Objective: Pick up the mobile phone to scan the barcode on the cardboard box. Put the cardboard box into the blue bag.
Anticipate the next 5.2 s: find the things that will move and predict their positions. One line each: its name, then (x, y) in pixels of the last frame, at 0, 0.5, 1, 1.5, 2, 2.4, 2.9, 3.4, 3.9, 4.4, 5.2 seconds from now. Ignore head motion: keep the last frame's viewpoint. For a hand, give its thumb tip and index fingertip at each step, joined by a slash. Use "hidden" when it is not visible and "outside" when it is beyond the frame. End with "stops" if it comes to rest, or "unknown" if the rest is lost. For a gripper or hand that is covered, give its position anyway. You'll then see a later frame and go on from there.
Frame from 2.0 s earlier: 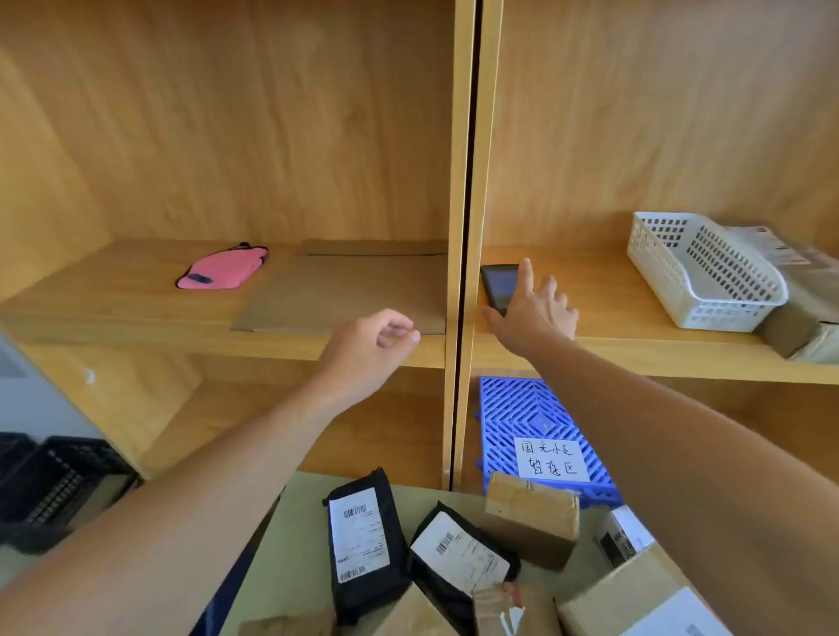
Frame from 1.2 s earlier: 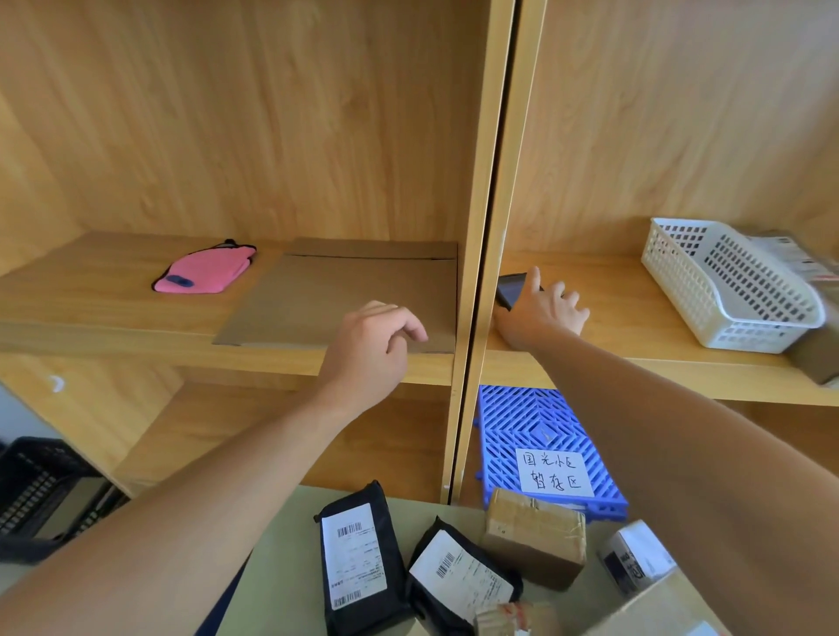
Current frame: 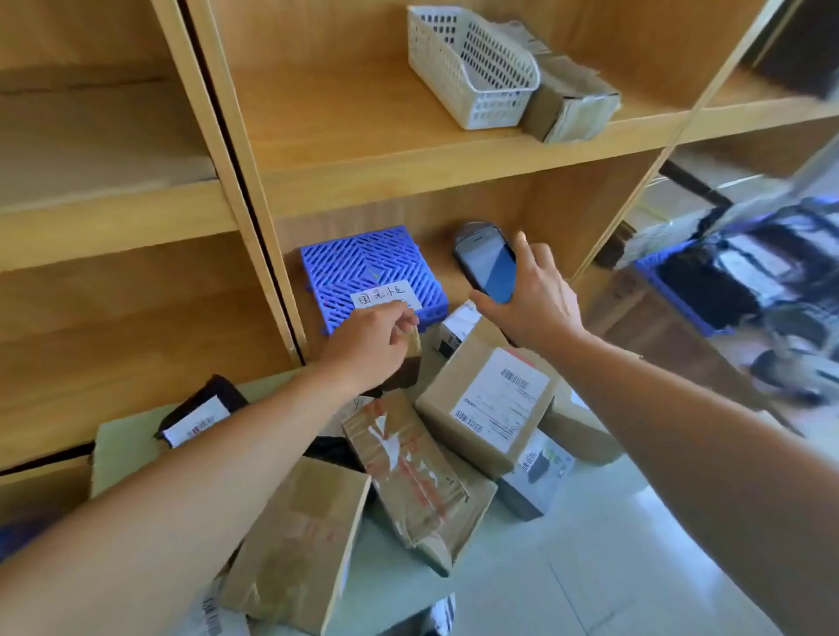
black mobile phone: (488, 262) (558, 346) (562, 367) (561, 376) (563, 378) (563, 372) (523, 361) (504, 357) (419, 317) (45, 467) outside
large cardboard box with white label: (488, 396) (488, 396) (480, 386) (466, 375) (474, 366) (457, 321) (416, 317) (397, 318) (336, 315) outside outside
left hand: (398, 335)/(414, 328) (488, 461)/(492, 372) (536, 470)/(490, 387) (478, 448)/(477, 377) (473, 416)/(478, 361) (436, 372)/(460, 318) (387, 377)/(411, 321) (363, 379)/(385, 321) (293, 389)/(299, 319) outside outside
right hand: (469, 291)/(522, 230) (542, 374)/(585, 322) (548, 391)/(594, 342) (556, 403)/(588, 354) (560, 408)/(582, 362) (565, 405)/(575, 351) (526, 397)/(525, 329) (506, 392)/(506, 325) (426, 358)/(427, 282) (70, 515)/(36, 421) outside

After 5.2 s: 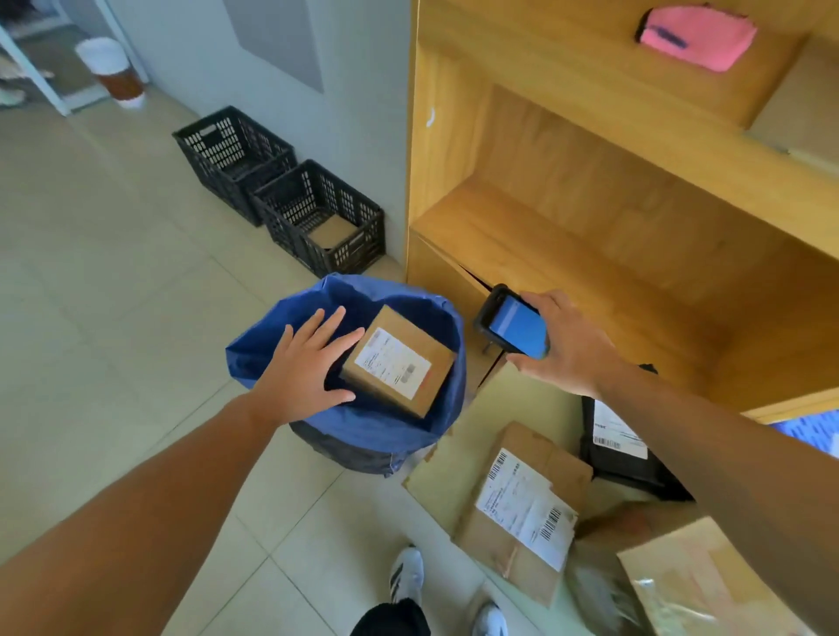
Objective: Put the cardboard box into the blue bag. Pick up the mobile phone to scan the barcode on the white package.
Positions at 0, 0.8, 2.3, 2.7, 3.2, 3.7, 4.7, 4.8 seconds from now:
black mobile phone: (514, 323) outside outside outside outside outside outside outside
left hand: (350, 398)/(358, 329) (652, 456)/(677, 392) outside outside outside outside outside outside
right hand: (507, 357)/(523, 292) (818, 529)/outside outside outside outside outside outside outside

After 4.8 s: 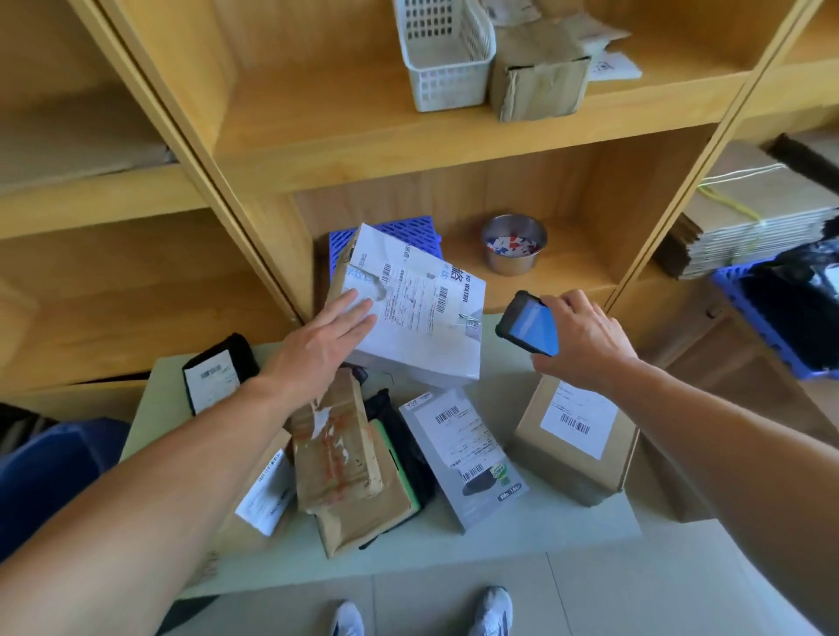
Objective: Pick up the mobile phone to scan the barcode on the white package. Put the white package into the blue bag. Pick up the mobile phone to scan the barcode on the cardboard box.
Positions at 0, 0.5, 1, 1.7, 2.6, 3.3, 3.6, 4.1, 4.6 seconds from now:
black mobile phone: (528, 324) (246, 335) (7, 386) outside (322, 372) (642, 422) (643, 456) (642, 471) (634, 459)
white package: (410, 304) (154, 317) outside outside hidden hidden hidden hidden hidden
neat cardboard box with white label: (577, 433) (577, 433) (577, 433) (577, 433) (577, 433) (582, 422) (574, 415) (567, 411) (565, 375)
left hand: (316, 349)/(368, 315) (104, 391)/(109, 343) outside outside (238, 413)/(229, 357) (577, 463)/(578, 415) (566, 477)/(579, 417) (548, 470)/(566, 408) (541, 431)/(548, 369)
right hand: (531, 361)/(542, 301) (249, 375)/(263, 301) (11, 424)/(17, 344) outside (315, 411)/(344, 341) (625, 452)/(671, 415) (623, 484)/(666, 457) (626, 501)/(669, 465) (622, 490)/(662, 455)

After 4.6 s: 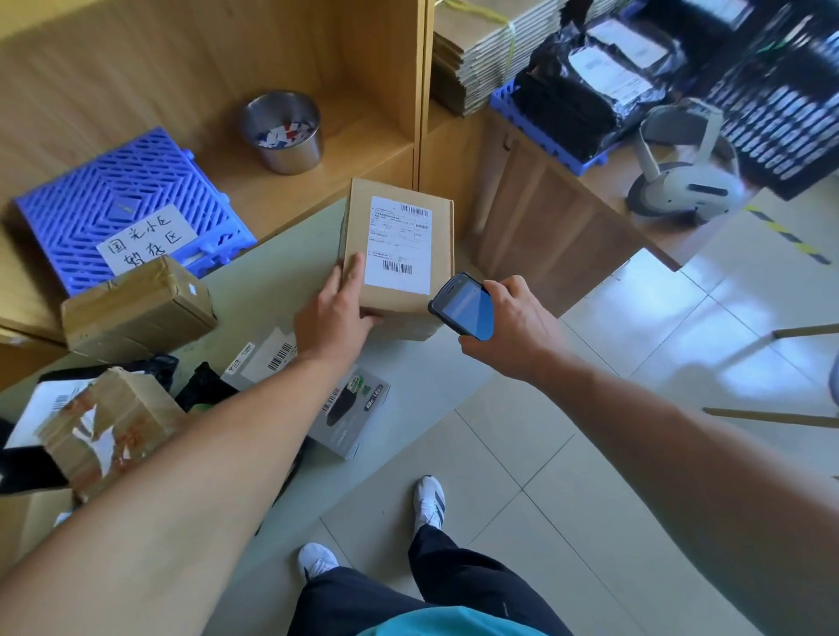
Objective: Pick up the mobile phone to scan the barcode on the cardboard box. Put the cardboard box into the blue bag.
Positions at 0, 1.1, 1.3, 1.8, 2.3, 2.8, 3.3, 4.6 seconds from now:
black mobile phone: (463, 307) (271, 279) (109, 318) outside outside outside outside outside
neat cardboard box with white label: (397, 256) (113, 247) outside hidden outside stops
taped cardboard box with side label: (29, 522) (29, 522) (29, 522) (29, 522) (29, 522) (29, 522) (29, 522) outside
left hand: (377, 323)/(356, 256) (153, 337)/(86, 234) (1, 418)/outside outside outside outside outside outside
right hand: (461, 341)/(484, 291) (284, 331)/(282, 238) (132, 380)/(130, 271) outside outside outside outside outside

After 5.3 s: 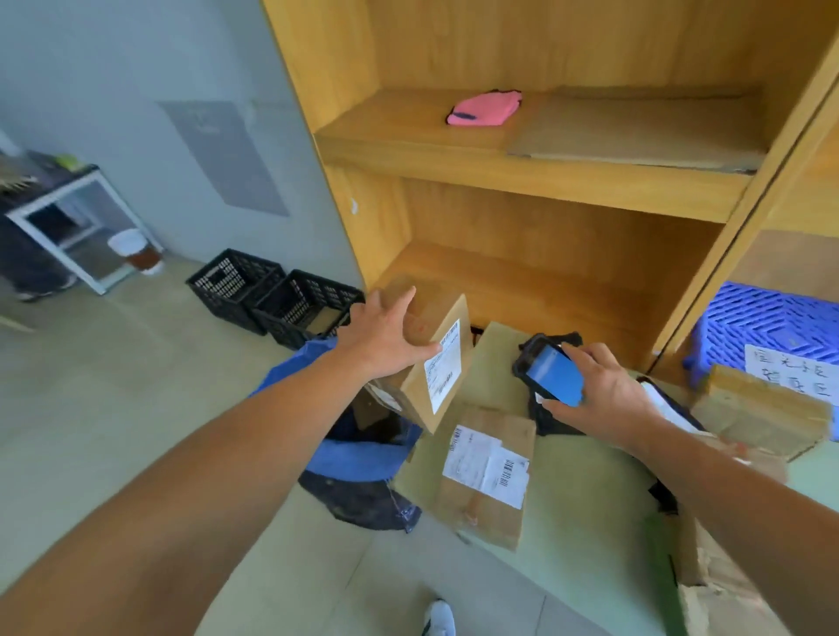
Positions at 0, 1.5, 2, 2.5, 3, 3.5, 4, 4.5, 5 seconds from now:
black mobile phone: (549, 371) (550, 374) (831, 512) outside outside (816, 500) (752, 497) (756, 496) (729, 491)
taped cardboard box with side label: (419, 357) (377, 420) hidden hidden hidden hidden hidden hidden hidden
small worn box with red-printed tape: (734, 505) (734, 505) (734, 505) (731, 506) (729, 492) (684, 435) (611, 515) (604, 490) (573, 482)
left hand: (443, 350)/(411, 287) (460, 353)/(451, 293) (670, 470)/(675, 392) (799, 629)/(826, 561) (770, 603)/(792, 548) (720, 480)/(730, 424) (579, 458)/(643, 447) (646, 500)/(648, 476) (594, 499)/(612, 464)
right hand: (543, 403)/(565, 345) (538, 402)/(573, 354) (801, 548)/outside outside outside (803, 540)/outside (739, 535)/(783, 477) (745, 534)/(793, 479) (718, 527)/(760, 469)

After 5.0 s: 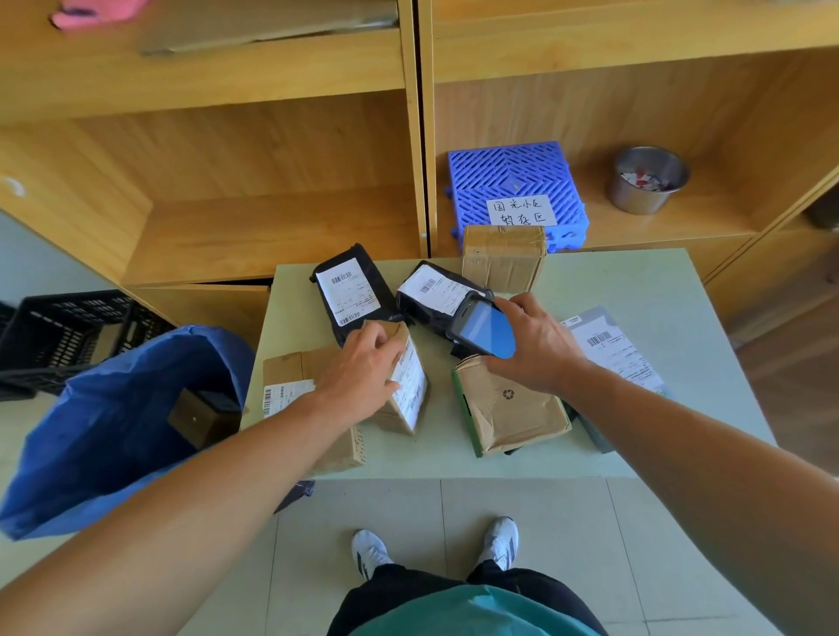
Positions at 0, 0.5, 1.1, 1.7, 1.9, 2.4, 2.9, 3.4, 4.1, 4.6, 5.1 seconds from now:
black mobile phone: (482, 327) (448, 330) (391, 302) (226, 317) (185, 329) (197, 331) (315, 337) (365, 392) (382, 399) (356, 383) (379, 374)
small worn box with red-printed tape: (397, 378) (371, 343) (308, 317) (98, 344) (64, 419) (166, 462) stops
flat cardboard box with wide label: (308, 407) (308, 407) (308, 407) (308, 407) (308, 407) (308, 407) (308, 407) (307, 407) (309, 400) (309, 382) (308, 378)
left hand: (397, 387)/(401, 350) (334, 332)/(341, 279) (274, 308)/(279, 250) (65, 341)/(48, 281) (14, 371)/outside (57, 367)/(46, 318) (237, 371)/(240, 320) (301, 456)/(289, 410) (295, 464)/(284, 411) (279, 427)/(264, 394) (356, 424)/(305, 378)
right hand: (482, 359)/(498, 298) (450, 363)/(458, 301) (396, 336)/(400, 273) (227, 348)/(234, 283) (188, 358)/(194, 294) (198, 364)/(206, 299) (313, 371)/(330, 310) (370, 424)/(374, 368) (390, 431)/(388, 373) (362, 415)/(363, 361) (383, 404)/(388, 348)

